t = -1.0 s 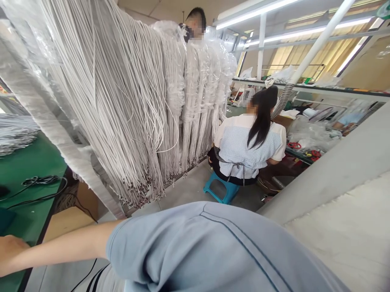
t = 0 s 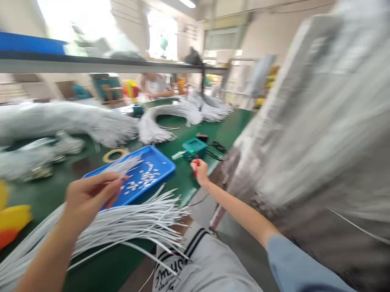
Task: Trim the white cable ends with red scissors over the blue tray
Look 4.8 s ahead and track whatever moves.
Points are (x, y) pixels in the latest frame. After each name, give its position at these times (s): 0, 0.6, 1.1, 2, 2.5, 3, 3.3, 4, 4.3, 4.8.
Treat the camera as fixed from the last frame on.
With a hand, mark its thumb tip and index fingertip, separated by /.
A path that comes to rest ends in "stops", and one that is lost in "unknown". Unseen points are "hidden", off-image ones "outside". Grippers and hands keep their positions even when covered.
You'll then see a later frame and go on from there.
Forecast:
red-handled scissors: (196, 168) (124, 137) (119, 141) (119, 141) (117, 143) (118, 136) (118, 136) (115, 146) (111, 152) (110, 154)
white cable: (122, 178) (108, 160) (103, 168) (105, 155) (105, 158) (105, 166) (106, 168) (90, 171) (83, 162) (87, 163)
left hand: (114, 182)/(123, 182) (115, 162)/(113, 158) (107, 150)/(111, 159) (109, 156)/(111, 157) (109, 157)/(108, 160) (108, 155)/(112, 159) (110, 155)/(112, 159) (86, 151)/(94, 151) (90, 154)/(97, 155) (94, 154)/(102, 156)
right hand: (191, 158)/(191, 157) (109, 148)/(108, 146) (103, 153)/(107, 151) (105, 155)/(107, 149) (105, 159)/(110, 150) (104, 149)/(109, 146) (105, 151)/(108, 146) (109, 156)/(117, 150) (107, 163)/(117, 154) (108, 165)/(118, 156)

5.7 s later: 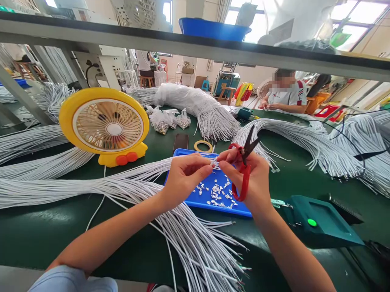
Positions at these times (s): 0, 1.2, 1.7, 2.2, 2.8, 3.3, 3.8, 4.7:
red-handled scissors: (244, 159) (246, 162) (239, 166) (247, 165) (254, 184) (246, 184) (246, 186) (252, 186)
white cable: (214, 165) (216, 167) (215, 168) (226, 194) (240, 276) hidden hidden hidden
white cable: hidden hidden hidden hidden hidden hidden (187, 158) (211, 167)
left hand: (219, 170)/(216, 169) (216, 168)/(214, 178) (217, 175)/(215, 175) (230, 196)/(227, 200) (246, 266)/(237, 268) (241, 266)/(241, 262) (178, 165)/(179, 166) (205, 173)/(203, 175)
right hand: (217, 163)/(225, 162) (219, 164)/(229, 167) (218, 162)/(226, 166) (231, 164)/(235, 165) (247, 179)/(248, 181) (239, 182)/(243, 184) (240, 183)/(243, 185) (245, 182)/(247, 185)

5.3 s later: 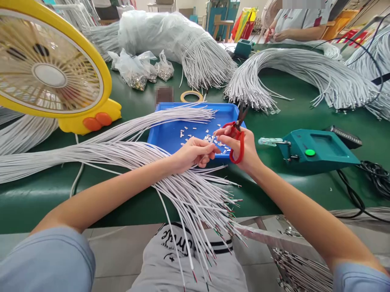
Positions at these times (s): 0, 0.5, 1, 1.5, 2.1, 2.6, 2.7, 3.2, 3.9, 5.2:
red-handled scissors: (237, 130) (235, 132) (234, 132) (237, 130) (231, 133) (236, 129) (236, 131) (237, 130) (226, 134) (216, 142)
white cable: (214, 144) (209, 154) (208, 152) (205, 153) (203, 153) (205, 155) (204, 156) (205, 155) (201, 149) (199, 150)
left hand: (221, 144)/(221, 154) (221, 150)/(216, 150) (220, 147)/(215, 151) (221, 151)/(214, 149) (216, 146)/(210, 147) (216, 148)/(213, 150) (216, 148)/(213, 149) (216, 150)/(215, 148) (212, 137)/(211, 139) (210, 138)/(209, 143)
right hand: (218, 138)/(226, 136) (213, 144)/(224, 140) (214, 142)/(224, 140) (216, 139)/(226, 141) (214, 140)/(224, 141) (216, 140)/(225, 141) (215, 140)/(225, 141) (215, 141)/(224, 141) (211, 139)/(218, 142) (204, 151)/(223, 152)

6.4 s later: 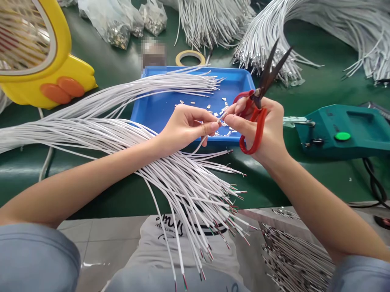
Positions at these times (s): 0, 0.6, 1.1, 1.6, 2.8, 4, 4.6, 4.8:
red-handled scissors: (257, 98) (253, 101) (252, 102) (251, 104) (247, 101) (254, 102) stops
left hand: (230, 127)/(222, 131) (229, 128)/(222, 133) (228, 128)/(219, 135) (229, 131)/(218, 134) (228, 124)/(220, 134) (228, 127)/(218, 137) (228, 128)/(219, 138) (228, 128)/(221, 139)
right hand: (223, 117)/(236, 115) (222, 119)/(235, 116) (219, 124)/(234, 118) (222, 117)/(232, 116) (222, 117)/(230, 114) (219, 126)/(233, 119) (218, 129)/(233, 120) (219, 130)/(233, 121)

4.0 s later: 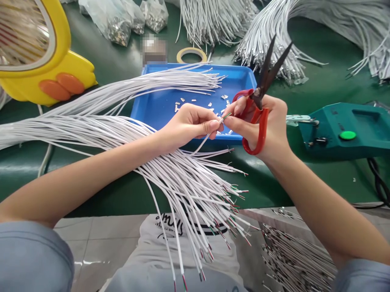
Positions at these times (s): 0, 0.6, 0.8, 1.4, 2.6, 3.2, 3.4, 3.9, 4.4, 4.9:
red-handled scissors: (258, 98) (258, 98) (261, 98) (265, 91) (226, 111) (222, 113) (222, 114) (222, 114) (224, 110) (222, 114)
white cable: (208, 136) (208, 137) (208, 136) (206, 137) (196, 129) stops
left hand: (230, 124)/(220, 134) (231, 125)/(221, 136) (230, 124)/(223, 137) (231, 130)/(221, 130) (213, 109)/(205, 114) (216, 111)/(203, 115) (214, 111)/(203, 115) (214, 110)/(204, 114) (217, 106)/(208, 107) (211, 108)/(208, 111)
right hand: (221, 124)/(236, 116) (220, 126)/(236, 117) (221, 127)/(236, 118) (229, 113)/(239, 113) (223, 119)/(227, 112) (217, 121)/(223, 113) (218, 121)/(225, 118) (217, 121)/(232, 128) (219, 118)/(229, 112) (219, 122)/(226, 121)

